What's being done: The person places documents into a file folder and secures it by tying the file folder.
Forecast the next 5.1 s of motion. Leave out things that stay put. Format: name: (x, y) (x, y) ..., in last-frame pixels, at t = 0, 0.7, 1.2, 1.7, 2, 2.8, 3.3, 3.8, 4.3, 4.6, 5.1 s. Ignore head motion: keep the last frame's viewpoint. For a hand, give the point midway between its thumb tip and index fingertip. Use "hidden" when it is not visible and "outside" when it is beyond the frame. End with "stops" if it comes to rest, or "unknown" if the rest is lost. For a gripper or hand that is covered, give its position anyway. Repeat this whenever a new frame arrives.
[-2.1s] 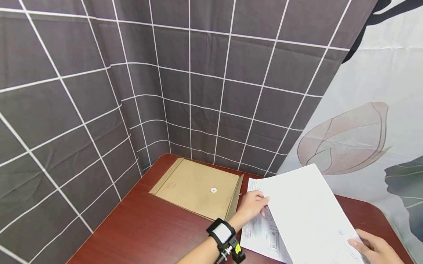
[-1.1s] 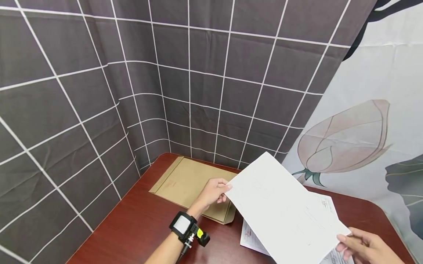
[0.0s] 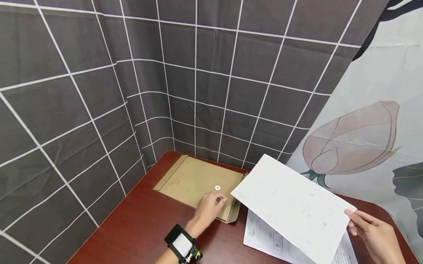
white sheet with technical drawings: (292, 208) (296, 208) (293, 211) (281, 211) (277, 210) (273, 211) (270, 209) (265, 206) (262, 203) (260, 201) (258, 200)
left hand: (229, 202) (238, 212) (238, 208) unknown
right hand: (350, 214) (353, 215) (349, 220) (328, 218) (322, 218) (319, 216) (313, 212) (309, 204) (305, 199) (303, 197) (300, 195)

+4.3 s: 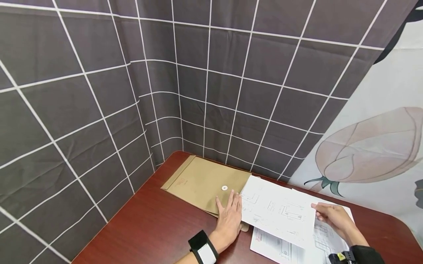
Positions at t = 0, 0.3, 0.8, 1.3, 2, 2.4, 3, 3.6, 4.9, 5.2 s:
white sheet with technical drawings: (270, 208) (268, 207) (266, 205) (262, 204) (258, 202) (255, 201) (252, 201) stops
right hand: (316, 207) (315, 205) (311, 202) (305, 200) (298, 196) (294, 195) (287, 193) (283, 192) (273, 190) (272, 198)

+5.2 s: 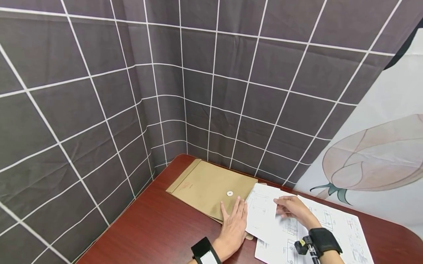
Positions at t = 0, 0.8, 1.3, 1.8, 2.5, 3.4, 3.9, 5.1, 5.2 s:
white sheet with technical drawings: (255, 209) (256, 209) (256, 209) (255, 209) (255, 209) (253, 208) (252, 208) (251, 195) (251, 195)
right hand: (278, 203) (276, 207) (276, 211) (275, 210) (272, 207) (266, 205) (263, 204) (253, 202) (252, 202)

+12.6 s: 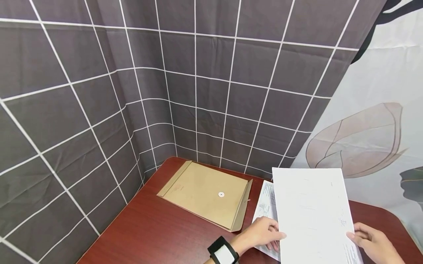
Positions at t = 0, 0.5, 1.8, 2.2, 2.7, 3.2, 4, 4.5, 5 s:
white sheet with technical drawings: (313, 222) (300, 220) (276, 226) (272, 210) (281, 207) (285, 210) (296, 209) (300, 212) (291, 218)
left hand: (285, 239) (271, 223) (237, 193) (228, 185) (229, 193) (229, 205) (242, 226) (244, 218) (242, 215)
right hand: (351, 234) (340, 232) (318, 231) (322, 230) (335, 209) (342, 198) (357, 205) (361, 211) (343, 216)

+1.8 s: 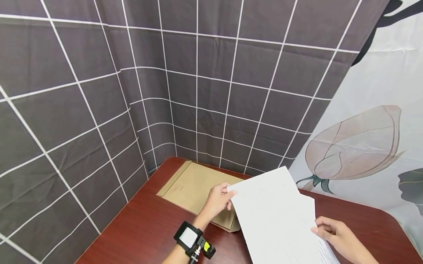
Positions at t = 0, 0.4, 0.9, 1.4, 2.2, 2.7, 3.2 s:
white sheet with technical drawings: (276, 226) (272, 210) (281, 207) (285, 210) (296, 210) (299, 212) (290, 218)
left hand: (237, 193) (228, 185) (229, 193) (229, 205) (242, 227) (243, 218) (242, 215)
right hand: (317, 231) (322, 230) (334, 209) (341, 199) (356, 206) (360, 212) (343, 217)

